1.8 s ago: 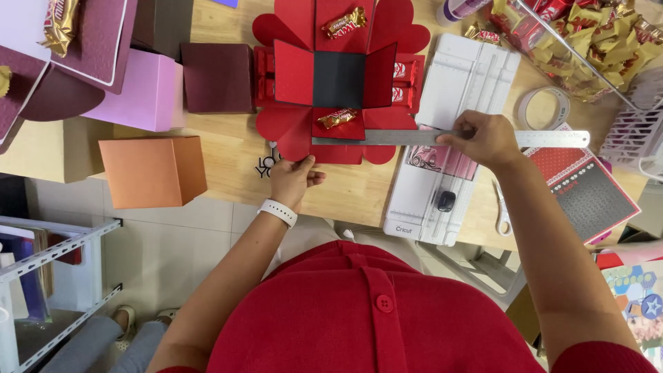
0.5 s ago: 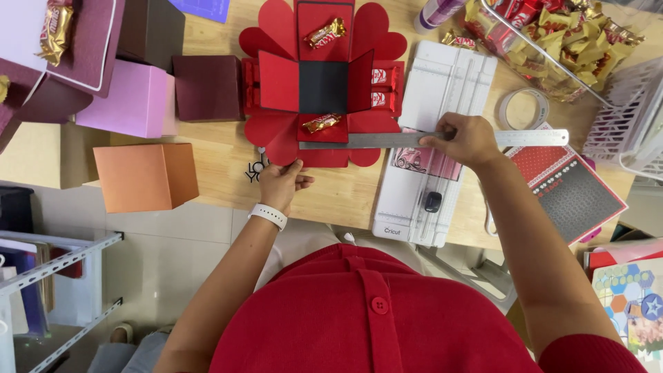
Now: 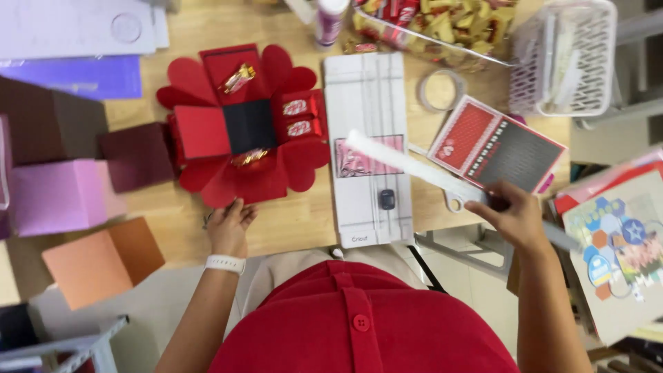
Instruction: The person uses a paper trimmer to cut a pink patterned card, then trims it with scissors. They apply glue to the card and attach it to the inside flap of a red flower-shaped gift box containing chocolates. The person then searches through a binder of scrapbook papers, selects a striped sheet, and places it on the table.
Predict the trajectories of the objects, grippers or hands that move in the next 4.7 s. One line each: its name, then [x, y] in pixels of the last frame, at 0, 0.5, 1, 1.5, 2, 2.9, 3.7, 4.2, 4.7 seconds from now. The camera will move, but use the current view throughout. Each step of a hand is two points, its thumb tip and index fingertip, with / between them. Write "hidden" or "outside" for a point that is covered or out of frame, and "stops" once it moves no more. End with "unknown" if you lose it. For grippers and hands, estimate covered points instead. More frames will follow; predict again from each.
long metal ruler: [466, 193] [531, 144] [521, 93] [528, 78] [529, 66] [483, 91] stops
pink patterned card: [369, 155] [369, 155] [369, 157] [369, 150] [368, 113] [363, 108] [367, 108] [368, 105] [373, 103]
left hand: [241, 201]/[239, 201] [357, 217]/[364, 193] [368, 191]/[366, 157] [369, 167]/[361, 137] [368, 129]/[356, 103] [363, 140]/[363, 115] [364, 122]/[363, 102] [365, 118]/[362, 98] [364, 112]/[366, 95]
right hand: [467, 207]/[483, 191] [503, 163]/[540, 150] [494, 132]/[532, 97] [508, 107]/[546, 66] [498, 126]/[530, 84] [486, 122]/[506, 93] [403, 130]/[412, 113] [400, 104]/[404, 84] [405, 99]/[410, 84]

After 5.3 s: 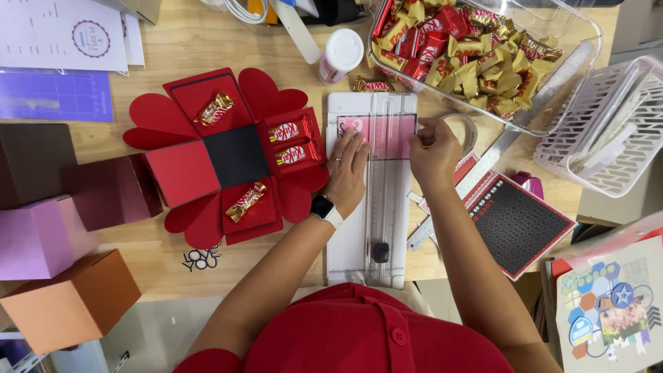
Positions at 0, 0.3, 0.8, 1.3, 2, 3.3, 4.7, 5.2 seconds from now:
pink patterned card: [377, 137] [377, 136] [376, 136] [375, 135] [374, 138] [364, 134] [349, 181] [296, 234]
left hand: [363, 158]/[370, 144] [362, 155]/[368, 143] [366, 156]/[370, 141] [368, 154]/[371, 142] [369, 154]/[368, 139] [371, 160]/[373, 139] [331, 193]/[307, 148] [277, 253]/[249, 213]
right hand: [413, 138]/[421, 122] [413, 134]/[419, 123] [412, 135]/[418, 124] [409, 135]/[415, 123] [416, 143]/[424, 126] [385, 137]/[384, 129] [395, 201]/[406, 159] [348, 230]/[328, 200]

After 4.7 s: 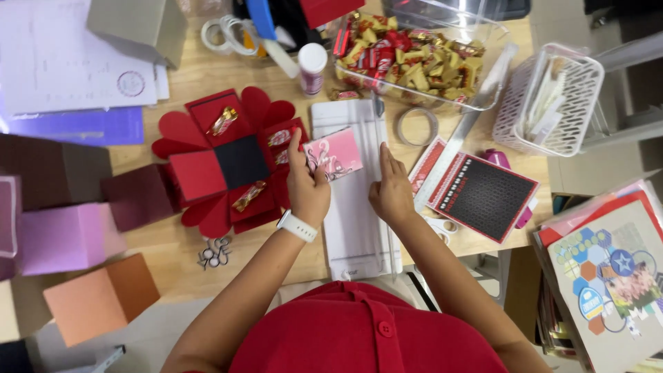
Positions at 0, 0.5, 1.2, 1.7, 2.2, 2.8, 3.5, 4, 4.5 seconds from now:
pink patterned card: [333, 155] [294, 206] [313, 201] [332, 182] [330, 183] [336, 191] [340, 199] [343, 203] [340, 194]
white-handled scissors: [443, 225] [443, 225] [431, 226] [434, 236] [413, 250] [381, 237] [385, 230] stops
left hand: [320, 170]/[295, 130] [278, 220]/[252, 183] [299, 211]/[288, 182] [322, 200]/[307, 173] [320, 204]/[306, 180] [324, 213]/[312, 189] [329, 220]/[318, 196] [332, 222]/[323, 199] [327, 214]/[318, 192]
right hand: [380, 185]/[383, 146] [336, 197]/[320, 183] [433, 241]/[436, 225] [436, 253]/[450, 240] [402, 260]/[397, 246] [369, 250]/[363, 225] [370, 241]/[372, 222] [360, 235]/[364, 215] [369, 250]/[366, 222]

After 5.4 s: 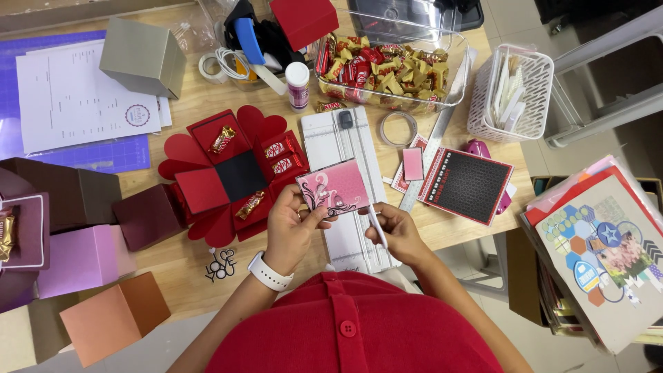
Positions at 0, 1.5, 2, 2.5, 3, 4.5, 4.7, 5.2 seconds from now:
pink patterned card: [333, 190] [354, 201] [362, 201] [367, 200] [368, 199] [367, 202] [342, 223] [335, 239]
white-handled scissors: [376, 222] [388, 215] [391, 215] [392, 210] [393, 211] [399, 203] [397, 200] [408, 194]
left hand: [323, 207]/[313, 190] [345, 217]/[336, 197] [351, 216]/[346, 196] [355, 214]/[349, 195] [357, 215]/[352, 194] [359, 216]/[350, 196] [331, 235]/[326, 217] [321, 257]/[312, 233]
right hand: [363, 233]/[362, 216] [372, 225]/[373, 206] [371, 224]/[378, 204] [374, 222]/[381, 206] [378, 223]/[385, 202] [399, 217]/[402, 204] [403, 214]/[408, 200] [349, 193]/[359, 162]

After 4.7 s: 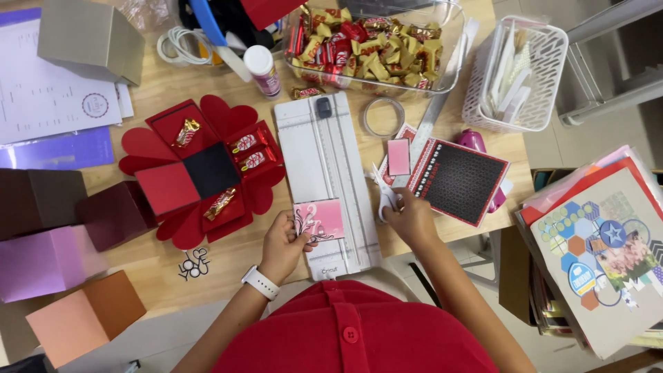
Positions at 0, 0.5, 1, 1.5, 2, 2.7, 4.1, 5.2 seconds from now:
pink patterned card: [319, 221] [315, 235] [296, 258] [316, 259] [326, 265] [328, 247] [252, 278] [233, 208]
white paper trimmer: [327, 185] [323, 187] [314, 205] [314, 202] [331, 197] [332, 194] [331, 187] [331, 187]
left hand: [307, 234]/[302, 215] [300, 254]/[291, 228] [287, 253]/[281, 235] [311, 250]/[308, 245] [325, 250]/[321, 251] [322, 239]/[318, 235] [247, 270]/[239, 248] [212, 227]/[200, 191]
right hand: [387, 209]/[394, 193] [329, 187]/[339, 154] [339, 196]/[342, 179] [360, 189]/[357, 176] [371, 189]/[366, 179] [378, 183]/[378, 168] [259, 289]/[257, 284] [253, 211]/[260, 205]

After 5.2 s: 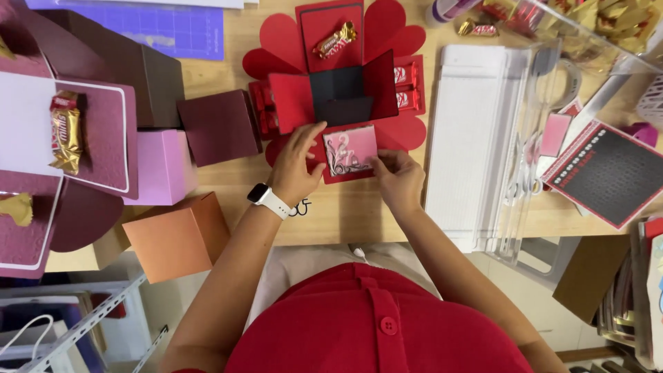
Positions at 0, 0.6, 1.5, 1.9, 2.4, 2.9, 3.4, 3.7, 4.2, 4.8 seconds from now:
pink patterned card: [351, 150] [348, 159] [348, 166] [347, 154] [346, 154] [408, 172] [429, 136] [440, 137] [435, 139] [434, 144]
white-handled scissors: [525, 176] [525, 176] [525, 176] [525, 176] [525, 176] [522, 173] [491, 215] [446, 199] [441, 196] [449, 195]
left hand: [320, 166]/[325, 121] [328, 161]/[323, 143] [328, 166]/[318, 137] [325, 169]/[323, 129] [339, 177]/[325, 140] [411, 181]/[398, 166] [449, 161]/[425, 129] [463, 162]/[435, 120] [461, 161]/[436, 118] [454, 164]/[434, 123]
right hand: [372, 158]/[379, 153] [368, 162]/[373, 156] [373, 174]/[369, 132] [374, 173]/[367, 132] [414, 167]/[409, 139] [520, 188]/[530, 170] [474, 224]/[483, 200] [434, 222]/[430, 186] [425, 215]/[428, 180] [440, 222]/[433, 185]

